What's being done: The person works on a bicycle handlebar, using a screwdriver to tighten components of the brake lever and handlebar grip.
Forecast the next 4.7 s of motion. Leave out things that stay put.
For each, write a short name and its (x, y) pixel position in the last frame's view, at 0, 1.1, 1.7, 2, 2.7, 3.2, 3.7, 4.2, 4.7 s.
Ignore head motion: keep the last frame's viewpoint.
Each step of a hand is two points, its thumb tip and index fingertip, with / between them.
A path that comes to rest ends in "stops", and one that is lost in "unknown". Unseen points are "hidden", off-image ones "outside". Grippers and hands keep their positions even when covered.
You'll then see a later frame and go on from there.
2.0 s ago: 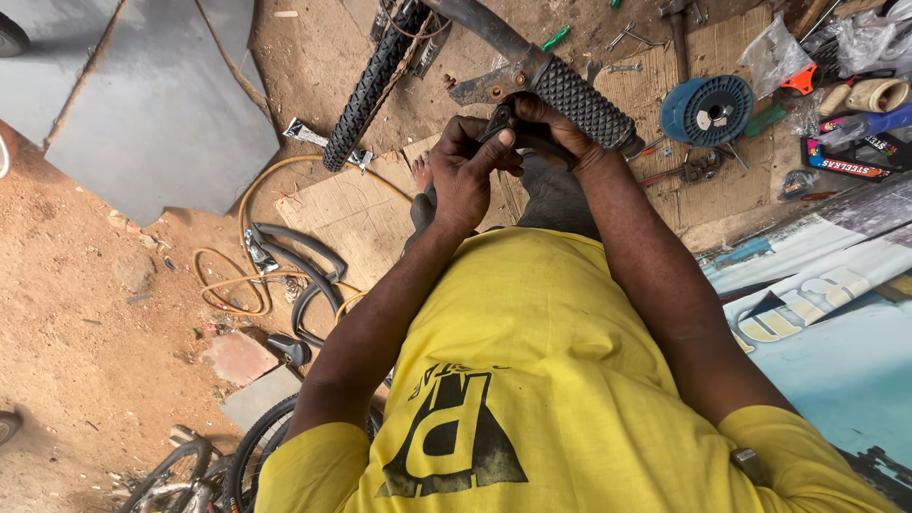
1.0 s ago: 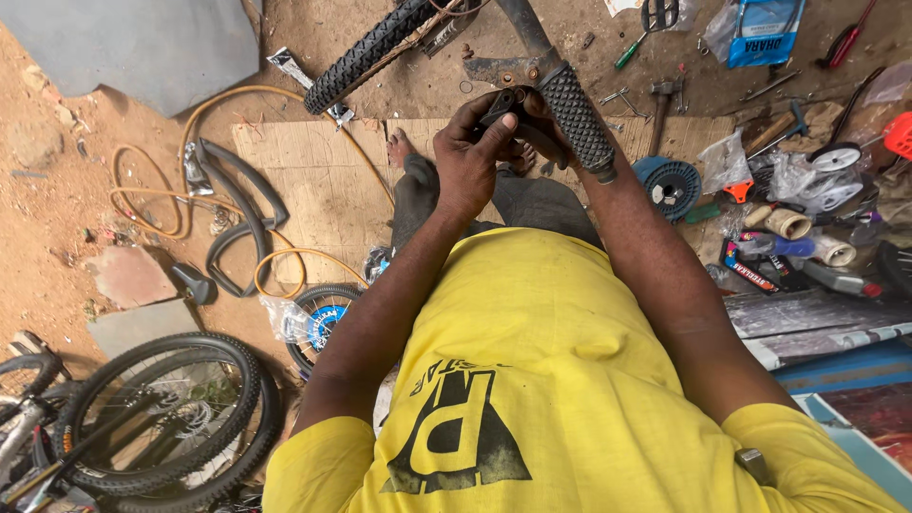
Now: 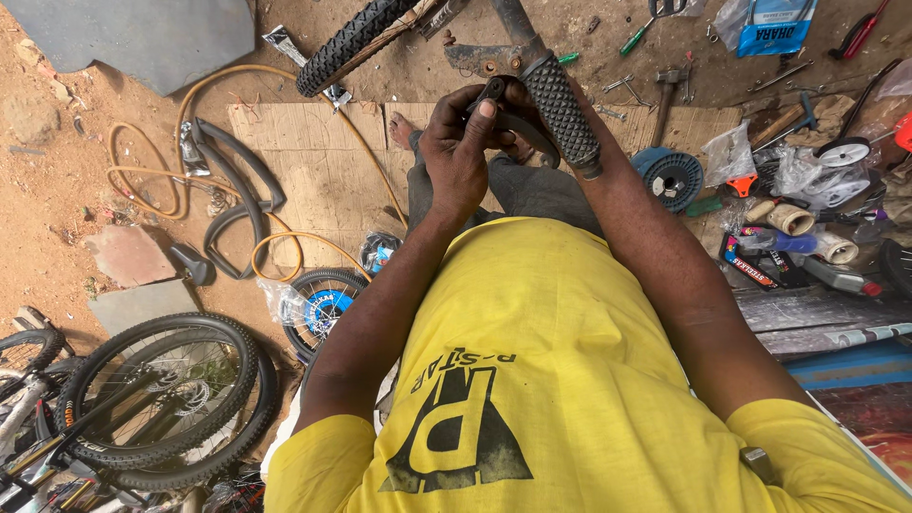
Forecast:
black brake lever: (519, 123) (513, 123) (503, 127) (501, 132) (509, 117) (533, 105) (563, 59) (560, 39) (575, 23)
left hand: (484, 108)/(485, 90) (489, 106)/(486, 85) (485, 104)/(485, 91) (481, 106)/(486, 99) (488, 68)/(495, 58) (524, 45)/(540, 54) outside/(604, 12) outside/(615, 11) outside/(599, 25)
right hand: (538, 85)/(519, 87) (549, 74)/(518, 71) (525, 111)/(501, 112) (534, 138)/(499, 148) (532, 68)/(521, 76) (553, 64)/(542, 60) (606, 22)/(589, 6) (611, 22)/(594, 8) (634, 2)/outside

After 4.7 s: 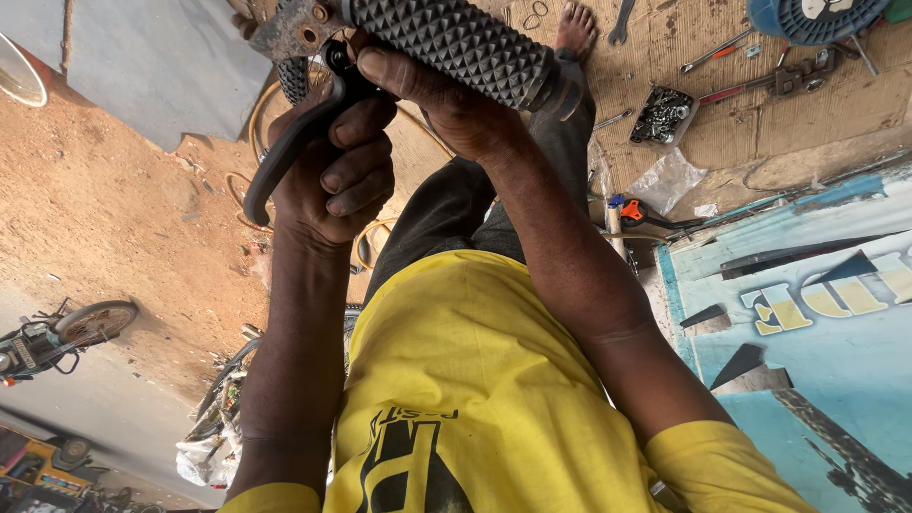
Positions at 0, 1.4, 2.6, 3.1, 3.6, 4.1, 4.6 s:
black brake lever: (305, 131) (398, 100) (270, 14) (279, 17) (337, 48) (273, 63) (368, 106)
dark-handled pliers: hidden hidden hidden hidden hidden (427, 117) (457, 117)
left hand: (319, 80)/(334, 121) (333, 88)/(310, 70) (299, 57)/(304, 35) (322, 67)/(302, 44) (358, 55)/(314, 38) (342, 60)/(305, 27) (401, 59)/(383, 34)
right hand: (376, 70)/(363, 65) (368, 49)/(370, 31) (383, 16)/(364, 9) (386, 27)/(380, 25) (377, 28)/(374, 20) (390, 34)/(377, 14) (419, 36)/(402, 18)

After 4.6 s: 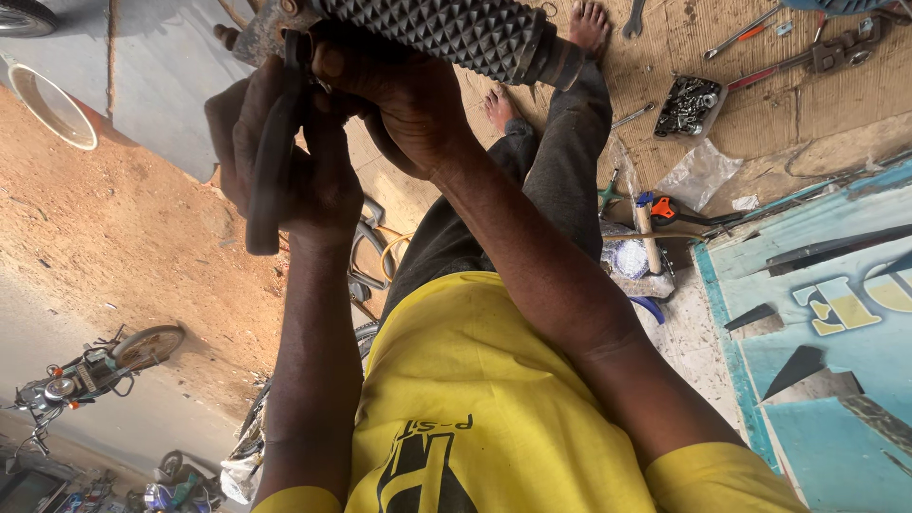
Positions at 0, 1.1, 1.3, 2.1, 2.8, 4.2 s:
black brake lever: (279, 135) (359, 142) (359, 144) (299, 151) (309, 122) (334, 140)
dark-handled pliers: (388, 143) (413, 147) hidden hidden hidden hidden
left hand: (314, 91)/(283, 70) (356, 102)/(292, 66) (314, 85)/(291, 63) (233, 122)/(274, 107) (287, 116)/(232, 66) (296, 92)/(264, 70)
right hand: (340, 69)/(326, 54) (351, 66)/(332, 60) (348, 72)/(332, 64) (281, 98)/(278, 95) (305, 82)/(307, 88) (469, 161)/(462, 144)

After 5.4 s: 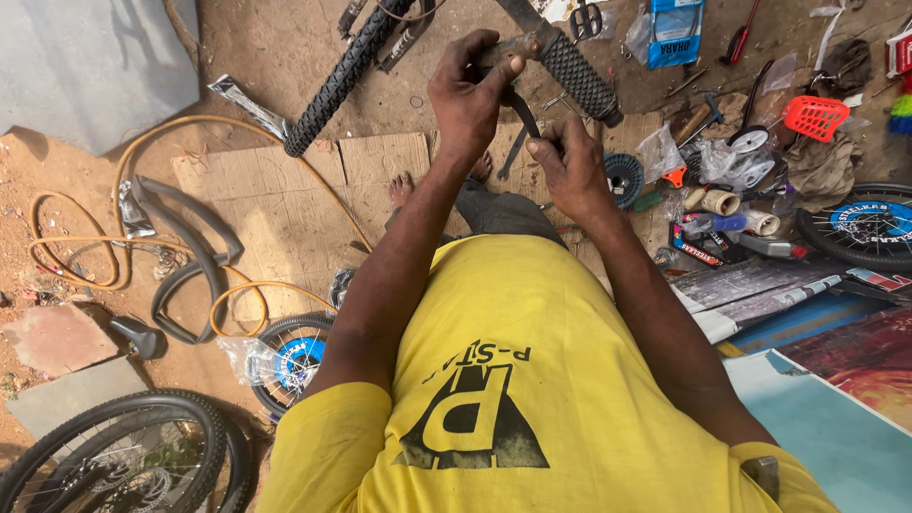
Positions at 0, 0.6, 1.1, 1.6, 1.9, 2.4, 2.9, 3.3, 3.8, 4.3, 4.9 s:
black brake lever: (520, 108) (510, 109) (509, 115) (521, 107) (507, 88) (505, 78) (508, 64) (536, 81) (541, 84) (558, 75) (526, 53)
black bicycle with rusty handlebar: (513, 9) (513, 9) (491, 14) (513, 13) (516, 9) outside outside outside outside outside outside
left hand: (516, 68)/(494, 40) (496, 116)/(487, 52) (496, 119)/(485, 59) (507, 112)/(494, 45) (511, 107)/(498, 44) (510, 101)/(494, 41) (506, 81)/(491, 22) (546, 43)/(511, 56) (552, 56)/(537, 54) (574, 40)/(556, 41) outside/(554, 48)
right hand: (532, 142)/(551, 142) (530, 144)/(547, 142) (519, 70)/(517, 61) (522, 74)/(528, 62) (522, 70)/(524, 65) (516, 55)/(521, 48) (528, 39)/(533, 34) (550, 85)/(540, 102) (556, 94)/(541, 94) (574, 74)/(563, 75) (577, 46)/(583, 46)

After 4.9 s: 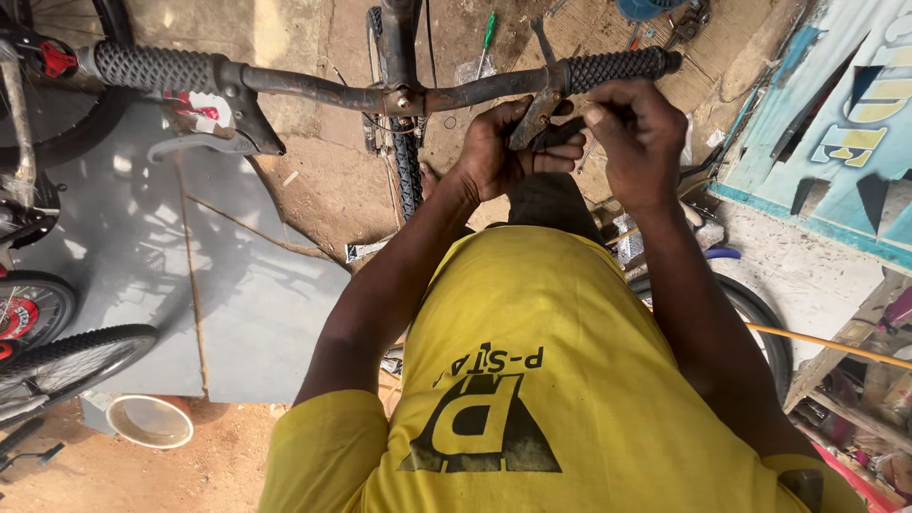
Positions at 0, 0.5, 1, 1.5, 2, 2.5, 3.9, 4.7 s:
black brake lever: (556, 134) (551, 128) (547, 123) (577, 108) (585, 108) (587, 94) (576, 96) (579, 96)
black bicycle with rusty handlebar: (402, 100) (382, 89) (409, 92) (423, 87) (448, 82) (442, 43) (443, 13) (438, 17)
left hand: (522, 98)/(572, 107) (508, 95)/(540, 106) (521, 89)/(556, 104) (564, 90)/(553, 85) (568, 102)/(552, 88) (578, 69)/(556, 2) stops
right hand: (590, 111)/(595, 102) (537, 127)/(542, 116) (535, 113)/(585, 122) (620, 100)/(603, 94) (518, 96)/(510, 96) (553, 63)/(548, 51) (549, 58)/(547, 50) (552, 65)/(551, 54)

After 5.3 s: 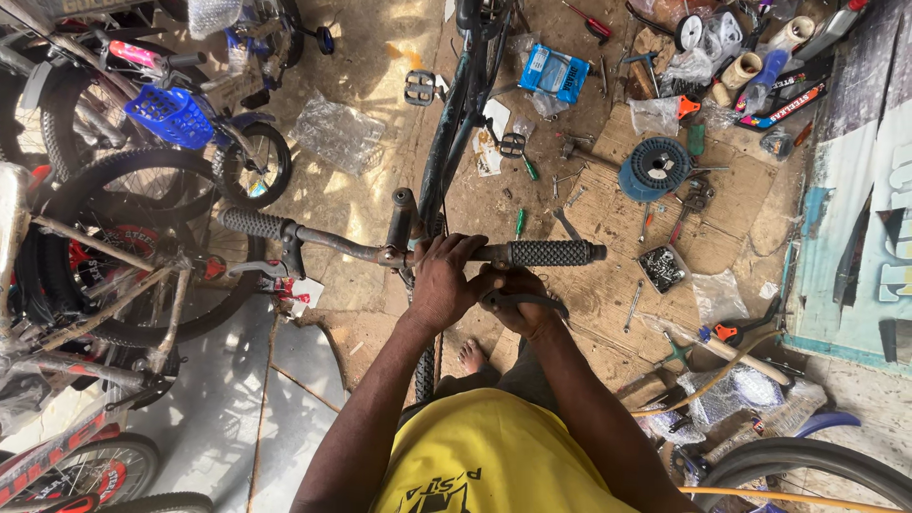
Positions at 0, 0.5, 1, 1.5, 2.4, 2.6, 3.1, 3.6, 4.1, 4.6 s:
black brake lever: (527, 298) (527, 302) (520, 302) (522, 300) (517, 304) (516, 299) (514, 302) (493, 303) stops
black bicycle with rusty handlebar: (398, 256) (393, 259) (390, 258) (389, 258) (384, 261) (382, 260) (381, 262) (358, 290) stops
dark-handled pliers: hidden hidden hidden hidden hidden hidden hidden (497, 301) (513, 326) (540, 388)
left hand: (499, 284)/(484, 241) (499, 284)/(485, 244) (498, 282)/(486, 240) (496, 282)/(482, 240) (496, 281)/(484, 240) (498, 282)/(485, 239) (503, 281)/(487, 236) outside outside (522, 368)/(524, 345)
right hand: (503, 269)/(493, 269) (503, 272)/(493, 266) (502, 268)/(487, 263) (501, 266)/(488, 263) (502, 270)/(489, 273) (501, 275)/(491, 269) (502, 260)/(491, 277) (494, 284)/(495, 298) (507, 313)/(509, 323) (567, 397)/(525, 390)

